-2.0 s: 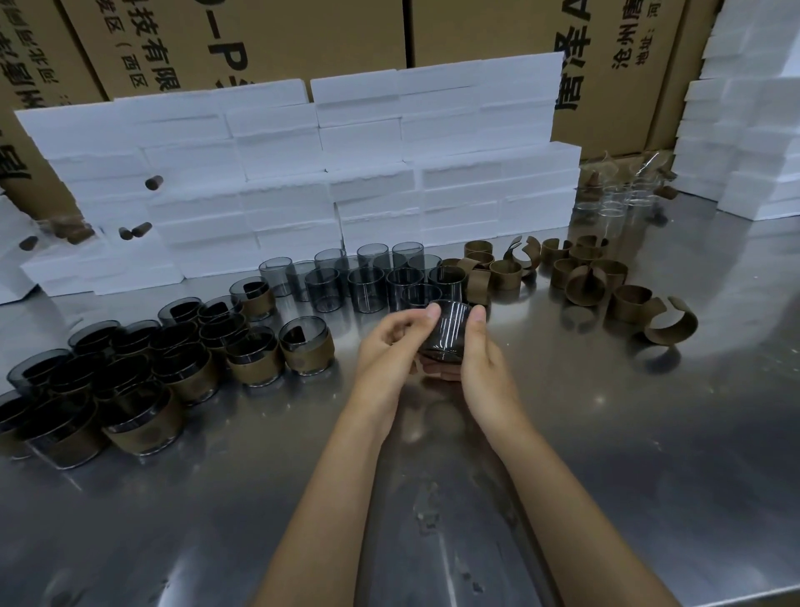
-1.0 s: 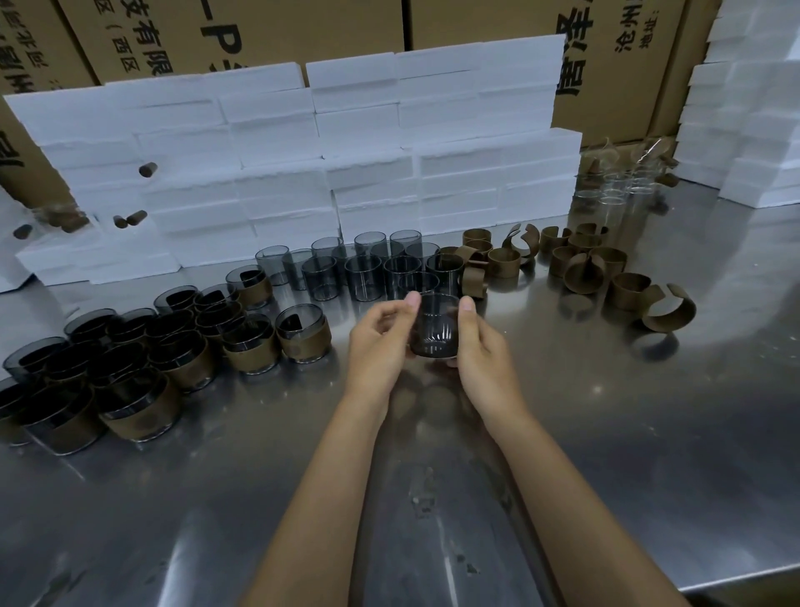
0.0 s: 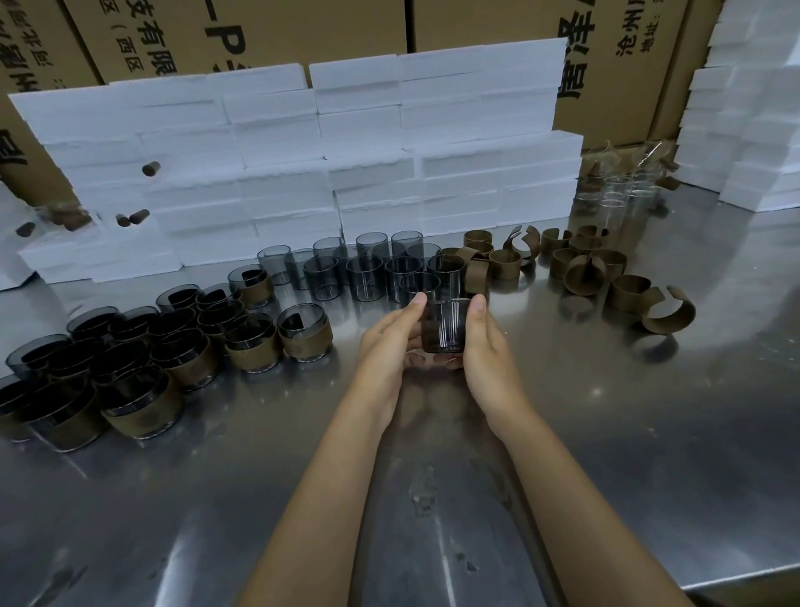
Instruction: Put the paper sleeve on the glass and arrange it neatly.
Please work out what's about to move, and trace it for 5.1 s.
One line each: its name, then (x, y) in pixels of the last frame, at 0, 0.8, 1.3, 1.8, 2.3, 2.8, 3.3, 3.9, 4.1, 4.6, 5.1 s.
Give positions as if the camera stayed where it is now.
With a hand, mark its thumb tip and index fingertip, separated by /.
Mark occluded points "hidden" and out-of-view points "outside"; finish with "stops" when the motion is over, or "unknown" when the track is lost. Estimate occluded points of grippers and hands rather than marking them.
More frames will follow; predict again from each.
smoky ribbed glass: (444, 325) (445, 318) (443, 318) (443, 318) (428, 322) (418, 315) (406, 319) (419, 316) (430, 319) (434, 322) (438, 357)
brown paper sleeve: (476, 277) (476, 277) (476, 277) (476, 277) (476, 277) (472, 275) (418, 299) (419, 314) (424, 327) (427, 333) (436, 341)
left hand: (424, 297)/(438, 313) (464, 316)/(435, 294) (413, 326)/(423, 298) (415, 301)/(430, 293) (422, 301)/(426, 296) (413, 297)/(417, 288) (405, 283)/(415, 286) (426, 297)/(419, 293) (445, 301)/(437, 294) (438, 298)/(439, 295) (423, 296)/(430, 314)
right hand: (477, 295)/(446, 299) (480, 303)/(439, 310) (469, 304)/(440, 302) (425, 307)/(460, 306) (485, 302)/(483, 306) (477, 283)/(477, 283) (421, 319)/(436, 310) (419, 312)/(442, 294) (448, 284)/(448, 290) (461, 283)/(430, 310) (453, 298)/(438, 322)

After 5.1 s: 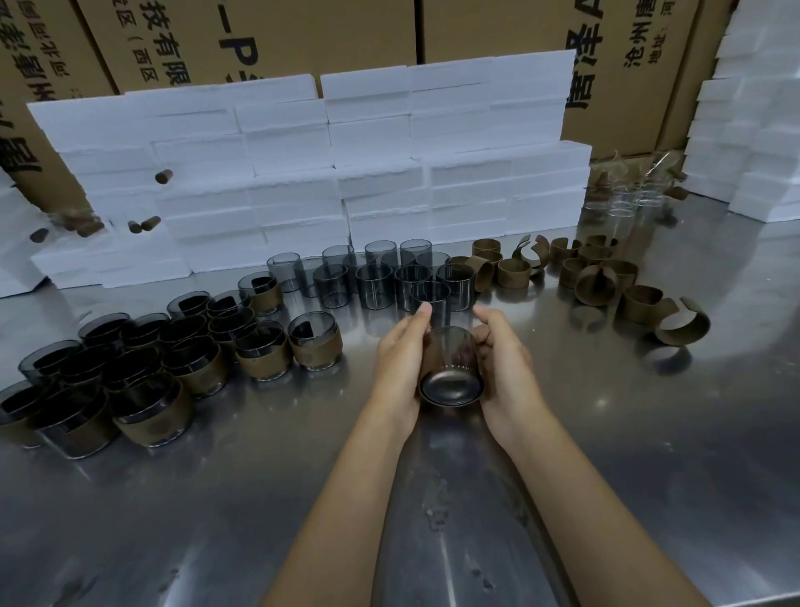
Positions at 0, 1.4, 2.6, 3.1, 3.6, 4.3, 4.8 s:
smoky ribbed glass: (450, 367) (490, 343) (445, 312) (422, 337) (358, 330) (332, 330) (332, 330)
brown paper sleeve: (450, 352) (502, 337) (446, 321) (420, 342) (358, 346) (333, 340) (333, 340)
smoky ribbed glass: (428, 299) (428, 299) (428, 299) (428, 299) (428, 299) (420, 313) (423, 330)
left hand: (435, 305)/(441, 323) (501, 318)/(471, 322) (430, 292)/(438, 309) (444, 321)/(409, 300) (378, 323)/(360, 319) (392, 317)/(386, 302) (415, 313)/(425, 324)
right hand: (466, 308)/(450, 331) (517, 294)/(494, 313) (443, 332)/(445, 304) (438, 345)/(435, 321) (451, 346)/(454, 318) (408, 322)/(439, 316) (419, 321)/(438, 327)

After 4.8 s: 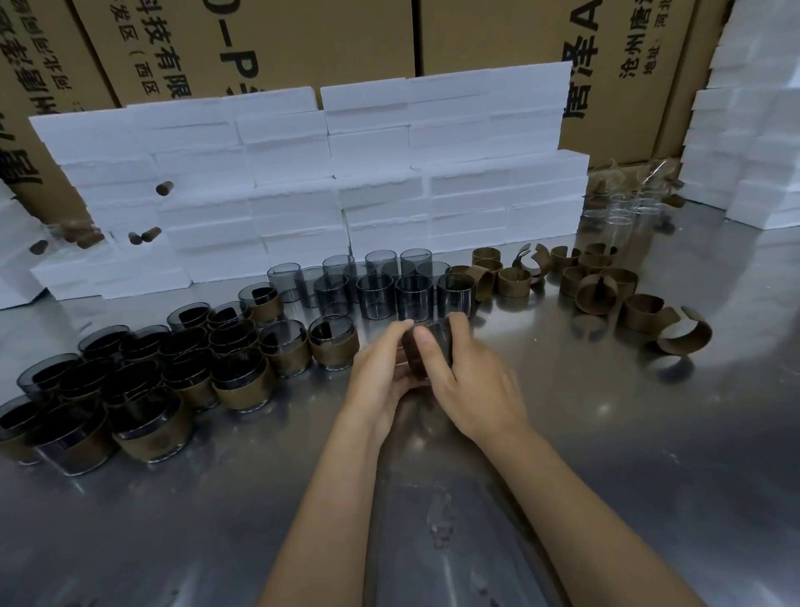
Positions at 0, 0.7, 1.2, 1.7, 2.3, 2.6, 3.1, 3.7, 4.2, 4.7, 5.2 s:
smoky ribbed glass: (428, 347) (407, 352) (452, 332) (439, 338) (432, 332) (459, 325) (441, 341) (464, 329) (447, 334) (417, 321) (417, 321)
left hand: (416, 324)/(427, 335) (381, 309)/(406, 330) (444, 302)/(444, 315) (409, 288)/(456, 309) (395, 311)/(425, 323) (444, 318)/(444, 300) (418, 306)/(424, 329) (477, 324)/(451, 302) (431, 311)/(442, 319) (405, 306)/(414, 310) (408, 307)/(417, 310)
right hand: (421, 334)/(440, 339) (424, 315)/(393, 323) (487, 311)/(457, 326) (423, 316)/(419, 312) (456, 306)/(444, 318) (485, 304)/(448, 326) (453, 315)/(431, 324) (479, 301)/(460, 316) (454, 312)/(471, 327) (478, 279)/(475, 291) (478, 279)/(487, 281)

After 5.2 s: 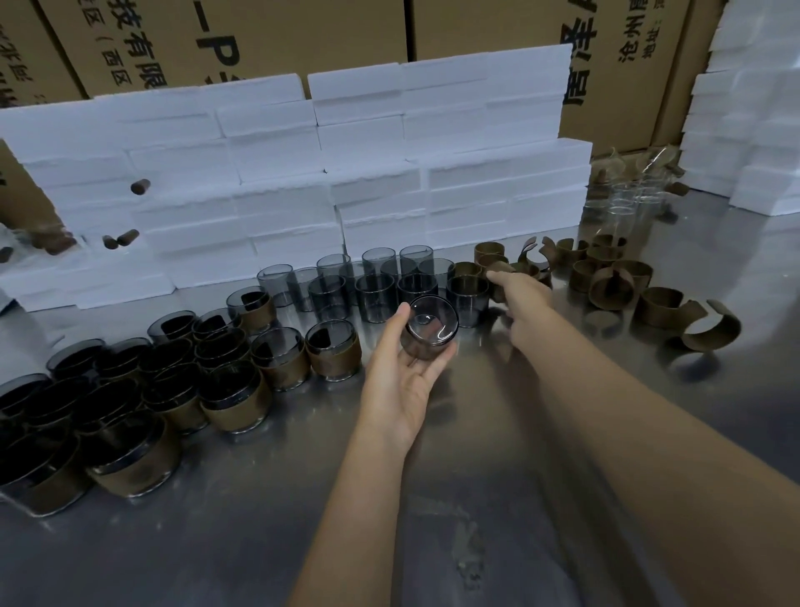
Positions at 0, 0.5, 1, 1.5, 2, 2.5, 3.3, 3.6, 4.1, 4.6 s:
smoky ribbed glass: (429, 327) (439, 337) (464, 344) (471, 347) (477, 347) (477, 357) (473, 393) (473, 396) (504, 354) (444, 333)
brown paper sleeve: (498, 280) (471, 323) (471, 350) (472, 361) (475, 363) (459, 360) (474, 373) (473, 372) (509, 349) (446, 333)
left hand: (417, 310)/(424, 312) (425, 302)/(430, 311) (479, 324)/(460, 320) (475, 334)/(466, 319) (476, 339)/(466, 315) (441, 320)/(459, 334) (432, 308)/(459, 350) (430, 305)/(463, 345) (487, 334)/(497, 349) (419, 299)/(456, 321)
right hand: (485, 276)/(495, 278) (447, 351)/(463, 319) (471, 282)/(479, 287) (485, 286)/(450, 338) (496, 286)/(455, 332) (493, 312)/(467, 337) (469, 332)/(449, 344) (471, 327)/(456, 342) (537, 300)/(504, 315) (469, 336)/(455, 308)

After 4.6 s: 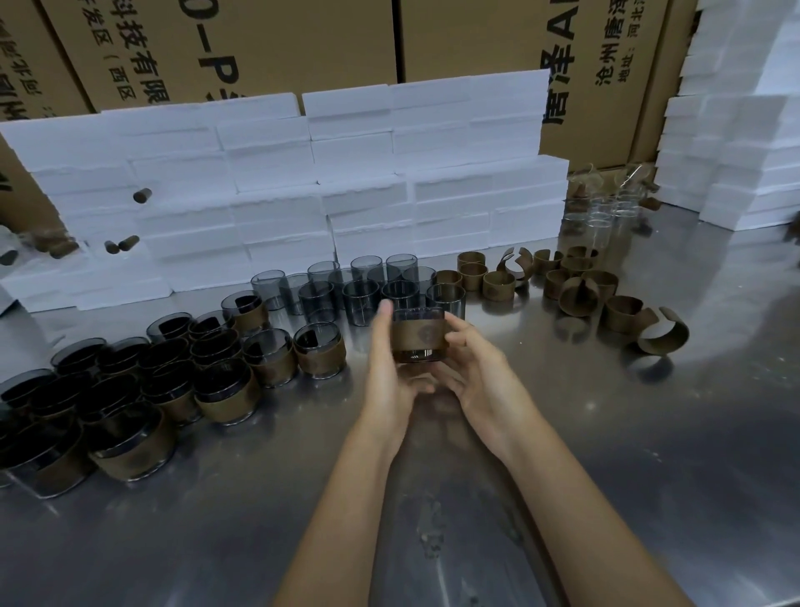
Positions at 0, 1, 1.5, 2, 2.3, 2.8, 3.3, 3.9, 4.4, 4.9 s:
smoky ribbed glass: (418, 334) (342, 352) (310, 363) stops
brown paper sleeve: (419, 334) (347, 361) (313, 374) stops
smoky ribbed glass: (446, 302) (446, 302) (446, 302) (432, 322) (436, 333) (420, 327) (421, 338) (413, 330) (418, 329) (432, 321)
left hand: (395, 303)/(432, 324) (367, 348)/(344, 315) (416, 350)/(417, 327) (411, 321)/(404, 314) (418, 308)/(428, 321) (396, 310)/(424, 313) (377, 317)/(392, 334) (385, 305)/(411, 308) (378, 302)/(417, 320) (436, 324)/(432, 313)
right hand: (442, 338)/(430, 312) (461, 354)/(443, 344) (440, 324)/(489, 295) (417, 312)/(436, 330) (426, 313)/(452, 340) (448, 298)/(441, 332) (447, 305)/(410, 346) (413, 305)/(412, 325) (445, 310)/(424, 332) (456, 309)/(432, 321)

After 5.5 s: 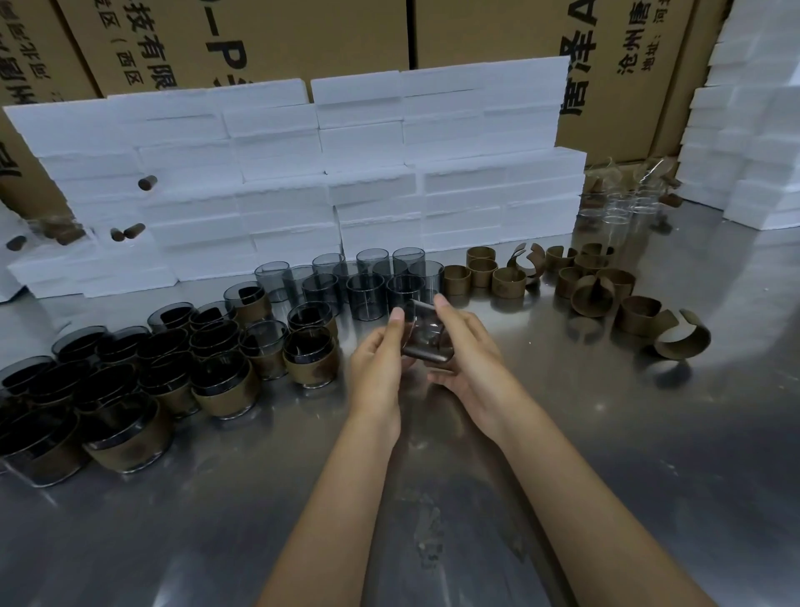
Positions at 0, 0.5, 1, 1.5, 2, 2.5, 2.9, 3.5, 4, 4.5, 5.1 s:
smoky ribbed glass: (428, 333) (425, 335) (406, 332) (411, 332) (420, 335) (430, 337) (429, 338) (441, 341) (443, 343) stops
brown paper sleeve: (508, 282) (508, 282) (501, 283) (490, 299) (439, 319) (445, 335) (436, 337) (447, 337) (445, 344) (442, 346) (439, 351)
left hand: (402, 311)/(417, 329) (394, 319)/(421, 325) (381, 303)/(399, 308) (388, 302)/(407, 309) (439, 313)/(431, 307) (446, 320)/(438, 312) (447, 335)/(438, 306) (475, 344)/(462, 311) (461, 353)/(459, 318) (463, 349)/(456, 320) (456, 351)/(444, 323)
right hand: (432, 298)/(427, 317) (423, 314)/(430, 316) (488, 302)/(491, 279) (486, 279)/(491, 303) (447, 337)/(463, 340) (421, 294)/(426, 288) (431, 284)/(410, 304) (472, 281)/(440, 317) (465, 283)/(439, 316) (475, 286)/(442, 317) (464, 305)/(446, 320)

